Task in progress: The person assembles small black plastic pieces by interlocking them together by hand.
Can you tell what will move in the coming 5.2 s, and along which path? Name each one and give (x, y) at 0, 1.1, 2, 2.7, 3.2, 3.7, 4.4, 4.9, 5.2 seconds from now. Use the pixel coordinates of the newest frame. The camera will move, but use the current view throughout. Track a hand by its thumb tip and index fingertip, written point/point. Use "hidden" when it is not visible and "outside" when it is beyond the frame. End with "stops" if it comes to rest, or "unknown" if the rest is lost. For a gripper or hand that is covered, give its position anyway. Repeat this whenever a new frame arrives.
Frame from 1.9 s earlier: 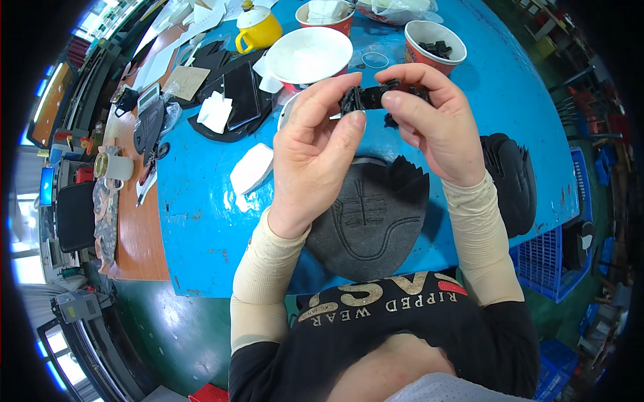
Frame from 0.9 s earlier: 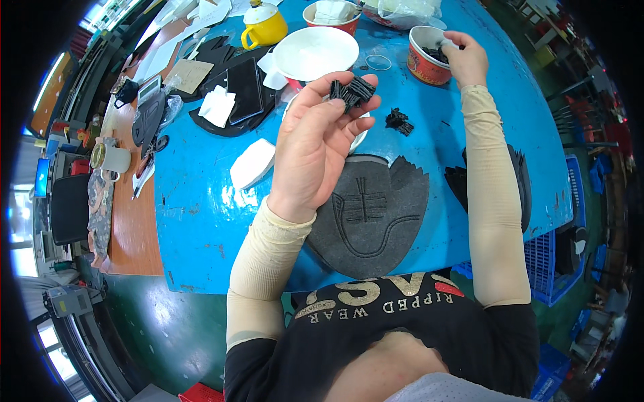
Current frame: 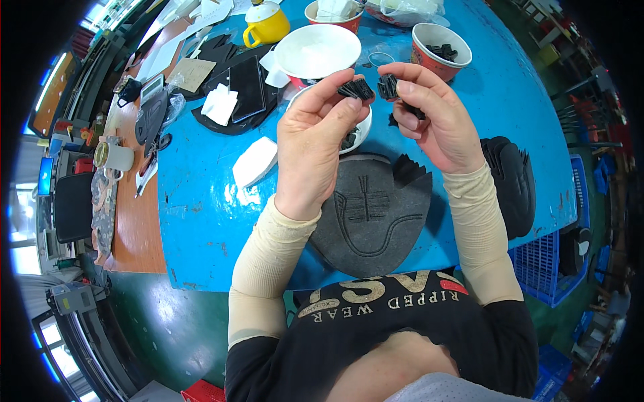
bunch of small black pieces: (392, 120) (392, 120) (392, 120) (392, 120) (392, 120) (392, 120) (398, 81) (384, 104) (382, 96)
left hand: (354, 101)/(353, 73) (356, 100)/(344, 78) (366, 103)/(370, 84) (366, 99)/(366, 83) (363, 97)/(362, 77) (369, 98)/(366, 74) (385, 112)/(373, 78) (386, 125)/(376, 82) (363, 107)/(369, 82)
right hand: (404, 86)/(385, 71) (386, 99)/(377, 82) (446, 37)/(448, 30) (451, 110)/(446, 108) (440, 100)/(434, 95) (453, 47)/(454, 43) (411, 85)/(406, 71) (408, 100)/(394, 88) (419, 91)/(393, 86)

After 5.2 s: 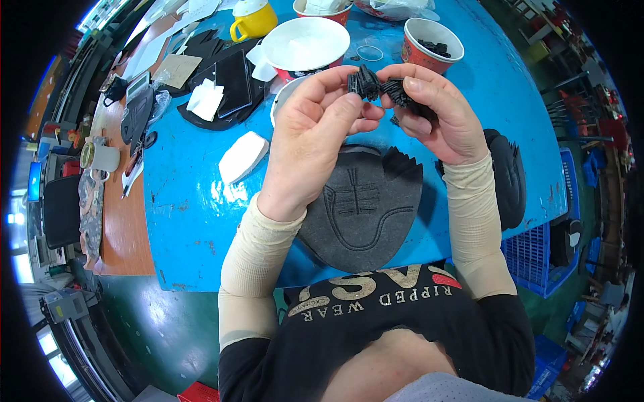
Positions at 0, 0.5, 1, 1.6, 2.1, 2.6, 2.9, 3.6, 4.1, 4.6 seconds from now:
bunch of small black pieces: (374, 86) (376, 94) (380, 95) (378, 94) (375, 98) (376, 92) (371, 90) (373, 87) (368, 86) (360, 88)
left hand: (355, 97)/(361, 73) (350, 90)/(362, 73) (352, 91)/(350, 65) (376, 106)/(360, 71) (362, 94)/(359, 75) (357, 91)/(357, 73) (358, 92)/(355, 70) (362, 98)/(354, 70) (364, 98)/(342, 80) (367, 107)/(341, 76)
right hand: (412, 82)/(385, 76) (400, 87)/(379, 80) (413, 79)/(377, 86) (385, 106)/(388, 86) (381, 107)/(381, 86) (392, 94)/(385, 76) (382, 98)/(386, 78) (383, 91)/(385, 76) (375, 98)/(372, 73) (389, 91)/(373, 71)

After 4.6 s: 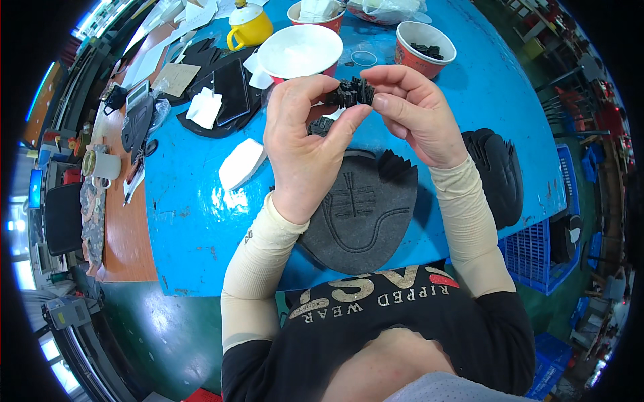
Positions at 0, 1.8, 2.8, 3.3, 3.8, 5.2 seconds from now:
bunch of small black pieces: (352, 93) (363, 105) (360, 104) (390, 72) hidden hidden
small black ribbed stack: (392, 124) (392, 124) (392, 124) (392, 124) (392, 124) (373, 97)
left hand: (360, 112)/(335, 82) (341, 95)/(346, 86) (336, 94)/(346, 96) (335, 87)/(345, 87) (341, 88)/(346, 77) (352, 100)/(355, 82)
right hand: (381, 95)/(366, 76) (365, 115)/(355, 91) (360, 127)/(356, 87) (385, 83)/(387, 56) (400, 103)/(404, 96) (391, 85)/(377, 87)

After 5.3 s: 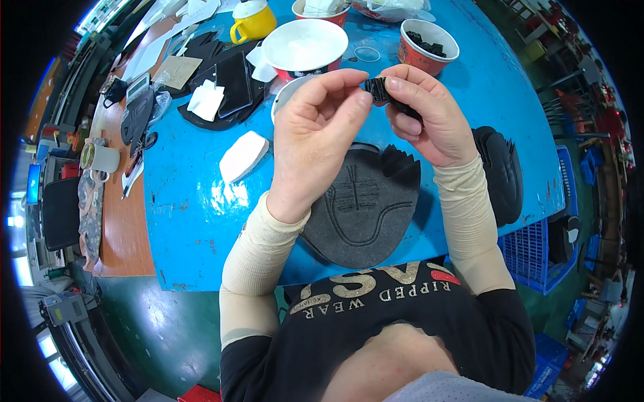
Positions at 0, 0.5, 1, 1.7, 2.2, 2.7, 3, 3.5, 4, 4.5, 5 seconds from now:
left hand: (364, 96)/(363, 76) (359, 95)/(360, 89) (355, 101)/(357, 89) (333, 93)/(329, 81) (354, 105)/(356, 92) (346, 97)/(343, 89) (353, 102)/(351, 95) (340, 96)/(338, 91) (300, 88)/(301, 84) (233, 292)/(231, 291) (261, 307)/(261, 305)
right hand: (396, 81)/(383, 81) (398, 81)/(380, 79) (380, 99)/(370, 73) (384, 98)/(398, 72) (382, 97)/(386, 76) (380, 95)/(379, 76) (380, 101)/(376, 82) (380, 96)/(375, 78) (456, 7)/outside (363, 62)/(360, 57) (368, 66)/(364, 63)

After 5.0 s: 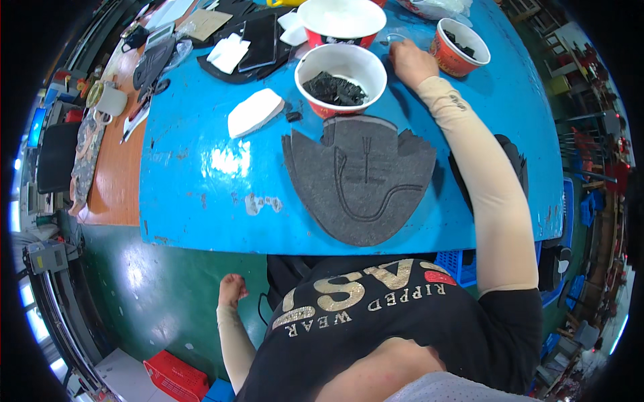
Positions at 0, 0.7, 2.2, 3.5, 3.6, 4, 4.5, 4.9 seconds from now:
short black ribbed stack: (294, 117) (297, 112) (462, 33) (391, 68) (392, 67) (398, 69) stops
thick stack of black pieces: hidden hidden hidden (451, 51) (442, 52) (439, 59) (434, 65) (434, 64)
left hand: (241, 279)/(241, 277) (238, 255)/(234, 250) (263, 190)/(267, 179) (407, 87)/(403, 38) (407, 85)/(398, 32) (415, 91)/(385, 13) (414, 94)/(391, 17) (403, 89)/(389, 16)
right hand: (396, 54)/(393, 50) (289, 100)/(290, 97) (469, 32)/(462, 26) (467, 60)/(450, 27) (466, 60)/(451, 31) (465, 69)/(447, 43) (457, 69)/(437, 47) (461, 70)/(439, 48)

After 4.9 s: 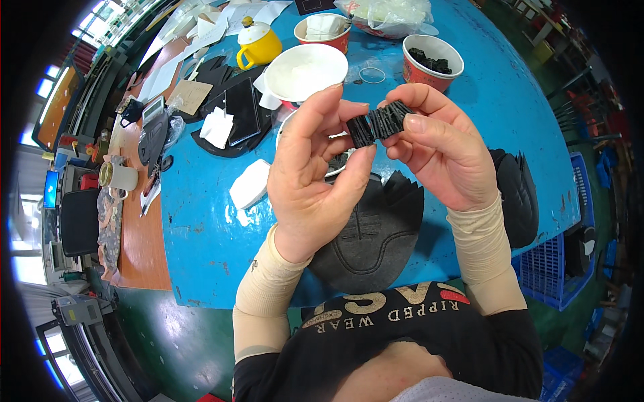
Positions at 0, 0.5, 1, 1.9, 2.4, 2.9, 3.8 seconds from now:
short black ribbed stack: (360, 131) (364, 133) (371, 141) (364, 142) hidden hidden hidden
thick stack of black pieces: (389, 119) (391, 122) (399, 127) (390, 123) (430, 41) (359, 118) (399, 143)
left hand: (366, 153)/(330, 85) (370, 157)/(337, 89) (374, 160)/(320, 83) (368, 161)/(306, 87) (377, 162)/(337, 83) (369, 128)/(372, 101) (384, 167)/(389, 110)
right hand: (417, 117)/(392, 96) (417, 120)/(393, 98) (416, 131)/(396, 101) (410, 152)/(390, 94) (421, 56)/(426, 29) (374, 126)/(358, 91) (423, 148)/(416, 118)

